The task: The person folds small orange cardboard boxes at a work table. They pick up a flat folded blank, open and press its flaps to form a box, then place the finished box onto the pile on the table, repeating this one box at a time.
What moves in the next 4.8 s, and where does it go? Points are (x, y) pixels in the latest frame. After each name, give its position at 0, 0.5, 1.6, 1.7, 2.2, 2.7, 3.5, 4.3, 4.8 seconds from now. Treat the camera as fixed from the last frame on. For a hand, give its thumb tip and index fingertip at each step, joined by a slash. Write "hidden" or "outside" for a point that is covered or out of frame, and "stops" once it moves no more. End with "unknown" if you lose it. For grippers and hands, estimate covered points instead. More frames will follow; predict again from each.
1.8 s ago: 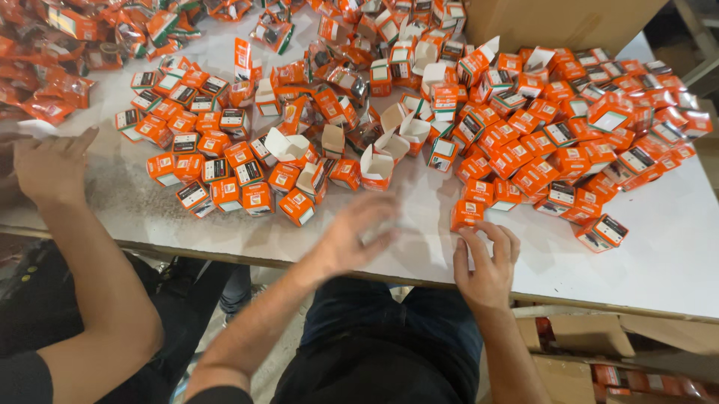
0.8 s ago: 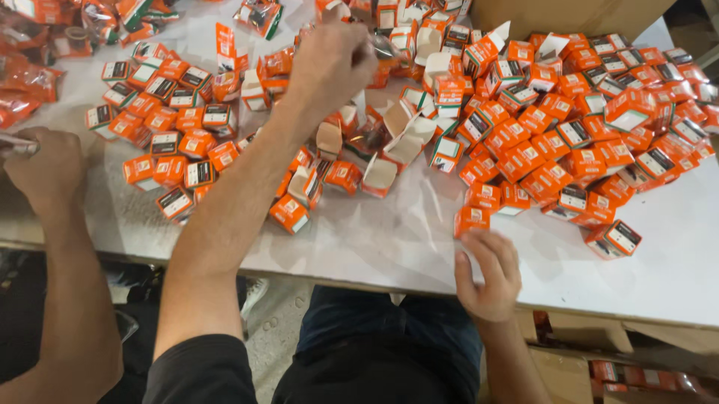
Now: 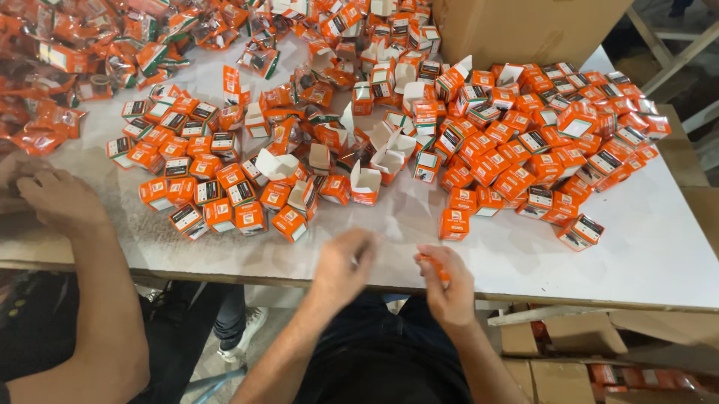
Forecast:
small orange cardboard box: (365, 185) (396, 239) (399, 243) (400, 245) (402, 248) (402, 244) (403, 247) (403, 257) (403, 256)
orange plastic packet with part: (434, 269) (442, 260) (401, 239) (403, 245) (399, 254) (399, 248) hidden hidden hidden
left hand: (375, 246)/(377, 241) (377, 244)/(392, 232) (398, 269)/(396, 230) (395, 270)/(398, 232) (403, 267)/(400, 235) (395, 267)/(392, 235) (397, 270)/(399, 251) (397, 274)/(392, 245) (394, 276)/(394, 266)
right hand: (424, 262)/(422, 249) (419, 251)/(431, 258) (403, 267)/(407, 252) (396, 265)/(402, 250) (407, 264)/(404, 242) (399, 263)/(402, 239) (408, 261)/(408, 248) (406, 263)/(409, 250) (404, 273)/(405, 256)

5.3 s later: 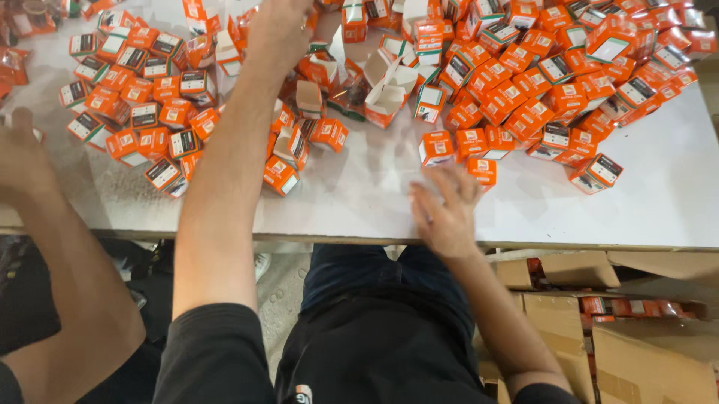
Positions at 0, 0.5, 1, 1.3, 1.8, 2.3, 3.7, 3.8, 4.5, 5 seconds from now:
small orange cardboard box: (383, 104) (383, 104) (383, 104) (383, 104) (384, 118) (403, 212) (400, 201) (400, 198) (401, 199) (406, 196)
orange plastic packet with part: hidden (281, 3) (345, 77) (393, 214) (398, 202) (433, 209) (430, 212) (411, 195) (402, 200) hidden
left hand: (310, 31)/(315, 10) (295, 32)/(296, 26) (345, 89)/(338, 90) (384, 152)/(377, 153) (386, 138)/(379, 117) (389, 221)/(392, 201) (397, 222)/(398, 183) (397, 222)/(397, 182) (400, 222)/(400, 189) (394, 226)/(404, 201)
right hand: (418, 197)/(417, 185) (412, 202)/(413, 192) (395, 210)/(412, 182) (381, 212)/(387, 175) (405, 205)/(397, 188) (416, 198)/(426, 186) (421, 227)/(433, 209) (414, 224)/(410, 204) (403, 204)/(408, 189) (413, 208)/(417, 188)

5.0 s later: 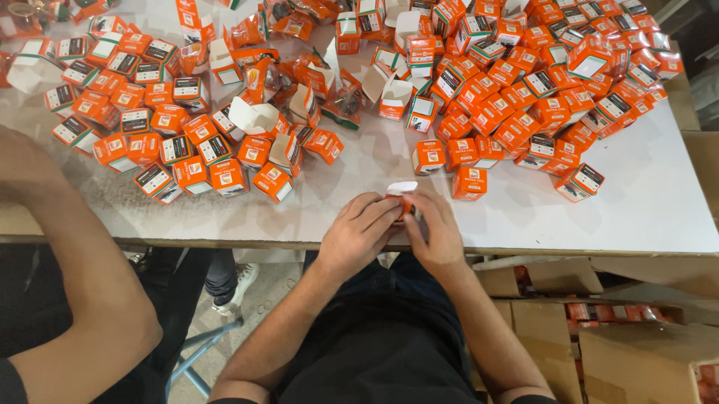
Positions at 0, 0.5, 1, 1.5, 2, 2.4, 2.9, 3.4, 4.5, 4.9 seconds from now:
small orange cardboard box: (400, 203) (402, 209) (396, 212) (403, 208) (442, 168) stops
small orange cardboard box: (394, 100) (394, 100) (394, 100) (394, 100) (394, 100) (394, 100) (395, 98) (399, 208) (395, 200) (394, 201)
orange plastic packet with part: (343, 103) (343, 103) (343, 103) (343, 103) (355, 90) (408, 218) (440, 215) (431, 222) (437, 215) (396, 204)
left hand: (388, 233)/(398, 208) (394, 230)/(388, 217) (393, 229)/(388, 209) (387, 214)/(395, 194) (353, 88)/(362, 62) (415, 212)/(409, 203) (385, 131)/(393, 103) (373, 223)/(385, 215) (394, 220)/(390, 183) (398, 221)/(392, 181)
right hand: (406, 216)/(410, 196) (404, 215)/(412, 194) (400, 223)/(402, 209) (410, 220)/(408, 206) (436, 204)/(440, 186) (401, 226)/(423, 183) (421, 202)/(424, 198) (413, 220)/(423, 193) (428, 227)/(441, 196) (405, 211)/(397, 195)

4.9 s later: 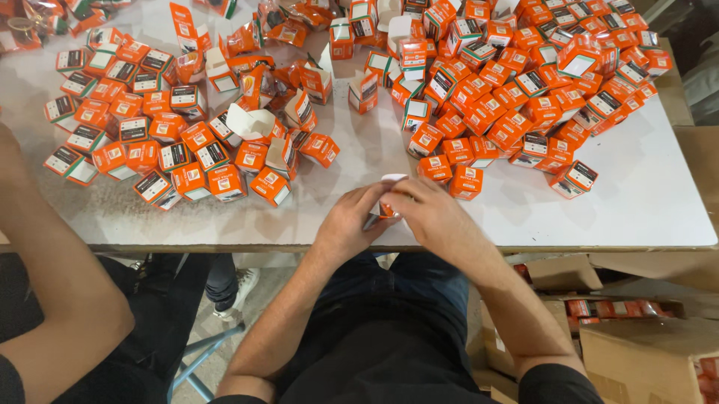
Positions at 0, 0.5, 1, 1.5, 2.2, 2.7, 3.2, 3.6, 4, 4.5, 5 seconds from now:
small orange cardboard box: (390, 201) (390, 199) (396, 200) (392, 203) (394, 208) (419, 184) (421, 176) stops
small orange cardboard box: (363, 92) (363, 92) (363, 92) (363, 92) (363, 92) (363, 92) (363, 92) (363, 92) (379, 148) (397, 213) (395, 213)
orange plastic packet with part: hidden hidden hidden hidden hidden hidden (309, 54) (440, 212) (414, 227) (421, 219) (422, 216)
left hand: (395, 221)/(388, 182) (390, 223)/(383, 194) (384, 224)/(391, 203) (387, 223)/(387, 210) (383, 227)/(385, 203) (362, 194)/(378, 170) (305, 88)/(300, 61) (393, 198)/(401, 174) (358, 86)/(365, 78) (394, 240)/(391, 211) (382, 234)/(380, 213)
right hand: (402, 211)/(393, 195) (397, 217)/(401, 194) (397, 220)/(415, 191) (397, 215)/(402, 196) (394, 219)/(394, 205) (415, 203)/(419, 188) (414, 212)/(428, 187) (427, 205)/(429, 192) (422, 216)/(414, 211) (403, 215)/(417, 210) (408, 210)/(419, 200)

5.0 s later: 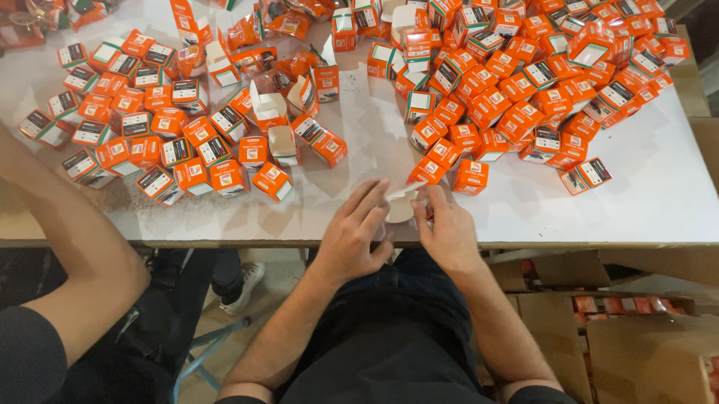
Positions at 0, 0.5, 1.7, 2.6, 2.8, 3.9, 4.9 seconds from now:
small orange cardboard box: (399, 209) (397, 199) (405, 198) (408, 211) (406, 212) (464, 172) (464, 172)
small orange cardboard box: (327, 147) (327, 147) (327, 147) (327, 147) (327, 147) (327, 147) (344, 147)
orange plastic packet with part: (427, 211) (443, 222) (406, 204) hidden hidden hidden hidden
orange plastic packet with part: (252, 58) (252, 58) (252, 58) (252, 58) (252, 58) (260, 41) (432, 216)
left hand: (386, 229)/(384, 209) (400, 221)/(394, 187) (396, 225)/(397, 193) (398, 231)/(390, 216) (397, 229)/(388, 210) (281, 27)/(275, 12) (348, 179)/(352, 152)
right hand: (412, 205)/(424, 195) (431, 232)/(448, 202) (404, 216)/(409, 193) (413, 224)/(409, 207) (409, 229)/(411, 210) (465, 205)/(473, 192) (440, 198)/(434, 184)

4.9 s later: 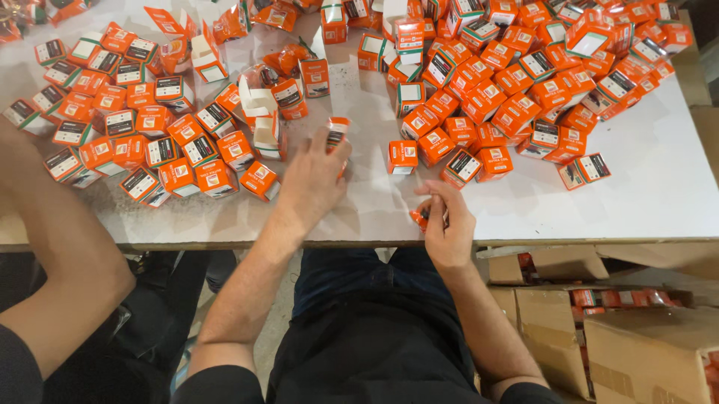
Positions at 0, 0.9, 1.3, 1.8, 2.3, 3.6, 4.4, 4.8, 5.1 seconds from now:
small orange cardboard box: (335, 144) (387, 200) (388, 201) (392, 190) (386, 197) (395, 197) (394, 197) (398, 210) (397, 210)
orange plastic packet with part: (426, 214) (415, 213) (410, 213) (415, 208) (402, 197) (393, 205) hidden hidden hidden
left hand: (340, 176)/(344, 149) (370, 210)/(375, 195) (364, 220)/(370, 192) (389, 212)/(381, 184) (392, 217)/(389, 178) (386, 222)/(387, 196) (390, 222)/(387, 206) (388, 225)/(378, 208) (390, 228)/(384, 207)
right hand: (435, 195)/(429, 180) (401, 191)/(407, 185) (406, 189)/(412, 188) (402, 216)/(416, 188) (404, 208)/(410, 190) (396, 220)/(399, 195) (403, 212)/(406, 194) (404, 223)/(399, 201) (402, 218)/(401, 204)

